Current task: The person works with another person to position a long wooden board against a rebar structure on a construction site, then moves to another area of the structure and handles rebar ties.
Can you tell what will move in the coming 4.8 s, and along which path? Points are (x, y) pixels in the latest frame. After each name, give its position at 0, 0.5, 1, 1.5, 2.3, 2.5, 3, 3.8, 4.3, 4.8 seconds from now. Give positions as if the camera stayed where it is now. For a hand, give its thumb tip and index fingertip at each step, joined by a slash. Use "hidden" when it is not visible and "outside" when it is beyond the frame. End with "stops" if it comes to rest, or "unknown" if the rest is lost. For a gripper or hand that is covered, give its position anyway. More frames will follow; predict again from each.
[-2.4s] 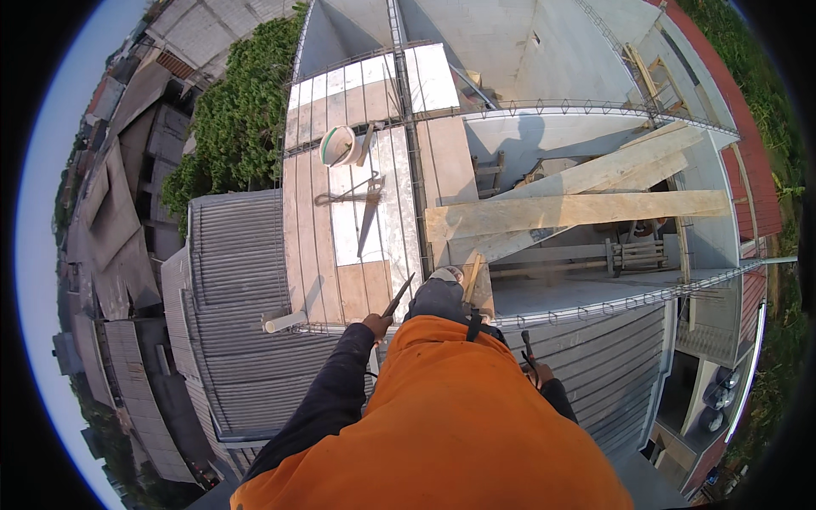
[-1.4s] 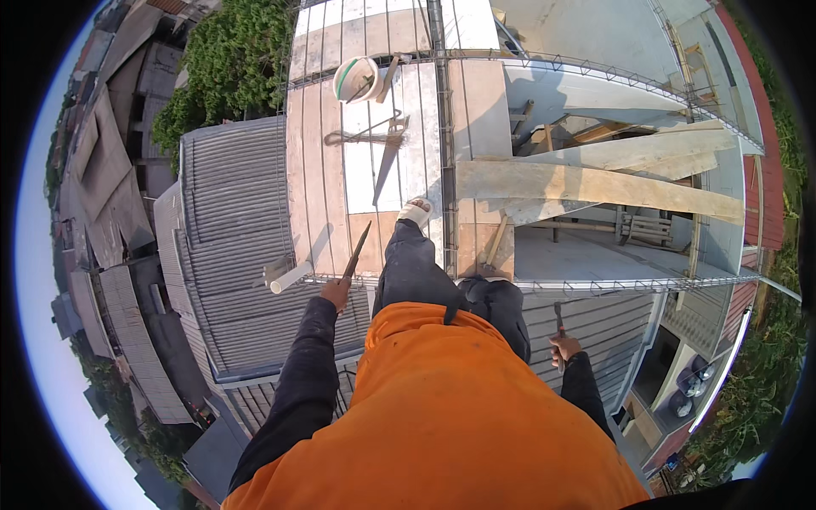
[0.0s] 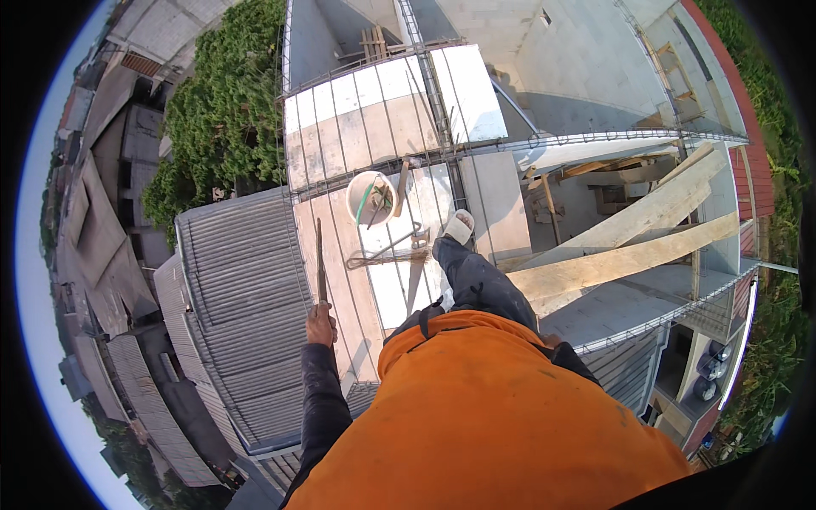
long rusty metal rebar-bending bar: (323, 287) (311, 251) (285, 218) (241, 139) (294, 98) (312, 91) (326, 73) (369, 33) (368, 29) (362, 23)
pincers with orange-banded handles: hidden (554, 195) (486, 137) (406, 70) (396, 99) (399, 97) (400, 110) stops
left hand: (319, 304)/(328, 312) (311, 267)/(322, 275) (285, 225)/(294, 235) (237, 146)/(241, 153) (294, 95)/(299, 101) (312, 87)/(317, 94) (330, 66)/(335, 72) (325, 77)/(326, 85) (311, 98)/(311, 100) (307, 97)/(309, 99)
right hand: (529, 343)/(532, 341) (544, 196)/(552, 200) (484, 145)/(493, 148) (397, 69)/(413, 76) (384, 96)/(403, 94) (389, 100)/(405, 92) (373, 91)/(384, 95) (370, 36)/(371, 32) (372, 28)/(367, 27) (359, 21)/(366, 25)

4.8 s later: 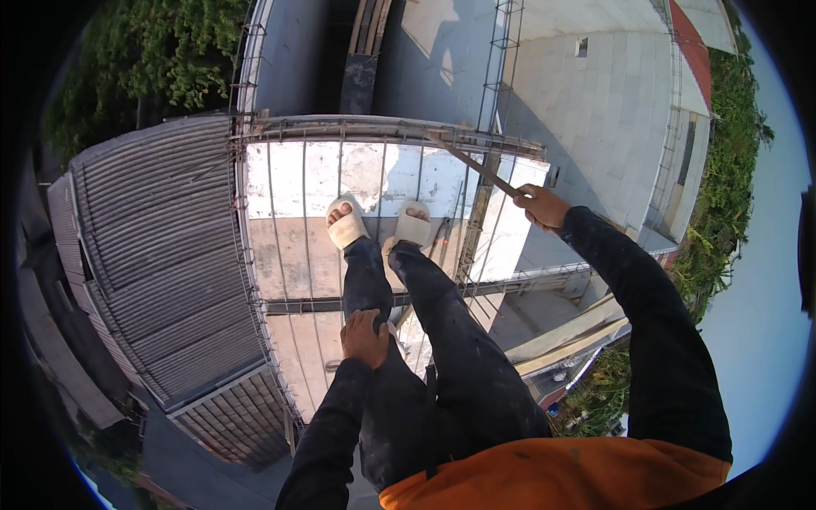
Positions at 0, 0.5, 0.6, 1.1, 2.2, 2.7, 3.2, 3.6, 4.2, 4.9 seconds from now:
long rusty metal rebar-bending bar: (516, 195) (509, 218) (518, 213) (525, 191) (524, 191) (490, 222) (453, 234) (442, 242) (500, 218) (492, 210)
left hand: (383, 327)/(376, 311) (380, 323)/(373, 308) (380, 323)/(373, 309) (379, 321)/(372, 307) (382, 316)/(374, 302) (517, 265)/(535, 273) (478, 306)/(493, 310) (457, 316)/(471, 324) (430, 321)/(417, 304) (412, 342)/(395, 321)
right hand: (518, 199)/(517, 199) (491, 196)/(487, 204) (491, 188)/(487, 195) (490, 169)/(490, 177) (485, 172)/(489, 179) (471, 202)/(474, 199) (450, 238)/(459, 223) (437, 251)/(451, 233) (483, 203)/(481, 193) (474, 200)/(476, 200)

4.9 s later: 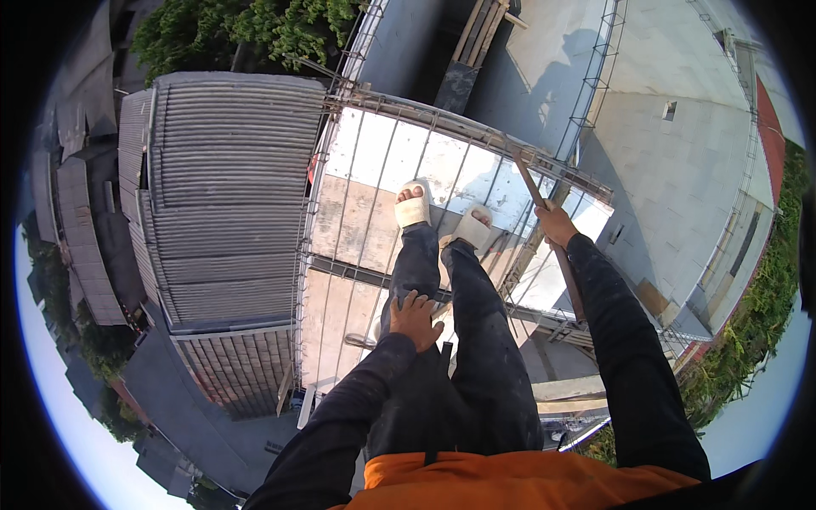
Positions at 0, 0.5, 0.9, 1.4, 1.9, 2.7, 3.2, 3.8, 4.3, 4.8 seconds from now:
long rusty metal rebar-bending bar: (549, 223) (508, 212) (488, 173) (497, 178) (522, 255) (504, 312) (506, 291) (497, 264) (494, 266) (500, 272)
left hand: (441, 323)/(431, 300) (441, 323)/(431, 300) (449, 333)/(439, 317) (447, 323)/(438, 309) (439, 312)/(431, 296) (394, 302)/(397, 279) (371, 291)/(378, 278) (381, 291)/(388, 283) (397, 298)/(404, 290) (447, 295)/(446, 280)
right hand: (535, 209)/(538, 211) (494, 193)/(498, 180) (459, 153)/(462, 160) (468, 162)/(472, 165) (512, 252)/(514, 252) (497, 320)/(494, 329) (495, 300)/(491, 305) (478, 277)/(475, 280) (456, 288)/(455, 289) (446, 292)/(440, 290)

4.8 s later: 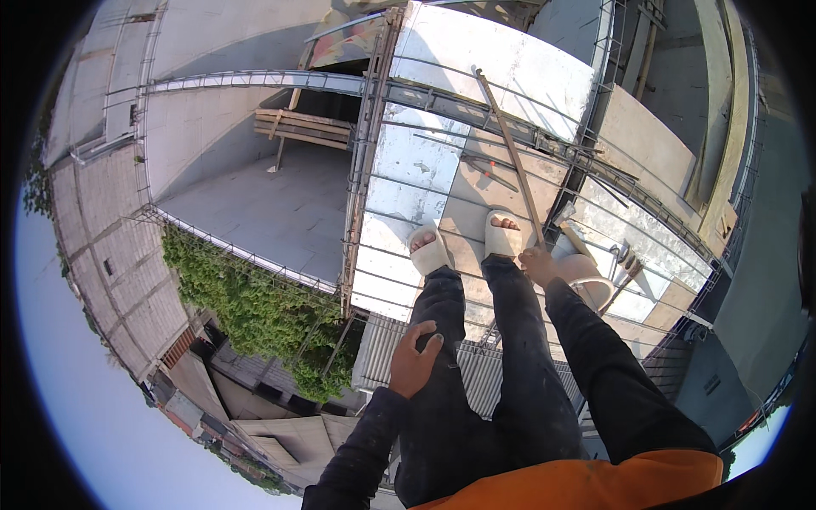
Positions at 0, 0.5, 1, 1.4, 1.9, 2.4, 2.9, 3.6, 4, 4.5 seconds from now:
pincers with orange-banded handles: (486, 170) (486, 170) (486, 170) (486, 170) (486, 170) (486, 170) (486, 170) (475, 165) (479, 171) (605, 226)
left hand: (438, 340)/(432, 326) (374, 193)/(374, 188) (339, 108)/(348, 112) (355, 100)/(361, 107) (359, 99)/(366, 106) (368, 108)/(358, 99) (434, 146)/(439, 138) (432, 141)/(434, 134) stops
right hand: (519, 254)/(522, 253) (541, 157)/(541, 147) (528, 149)/(527, 137) (526, 156)/(524, 145) (525, 162)/(526, 159) (513, 167)/(523, 157) (509, 172)/(518, 160) (489, 178)/(492, 165) (486, 193)/(495, 175) (598, 218)/(604, 230)

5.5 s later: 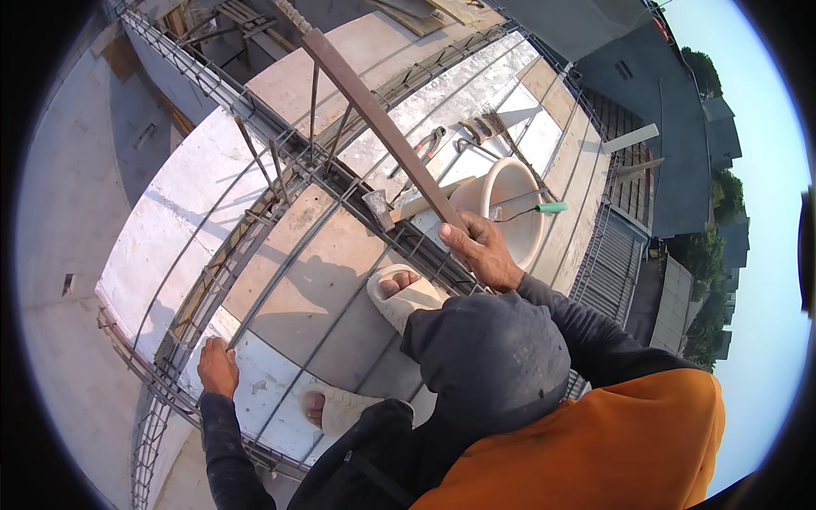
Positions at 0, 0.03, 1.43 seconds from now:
long rusty metal rebar-bending bar: (386, 130) (469, 116) (535, 165)
left hand: (229, 355)/(222, 349) (228, 355)/(221, 349) (391, 143)/(392, 116)
right hand: (460, 213)/(459, 227) (487, 190)/(485, 208) (542, 198)/(545, 201)

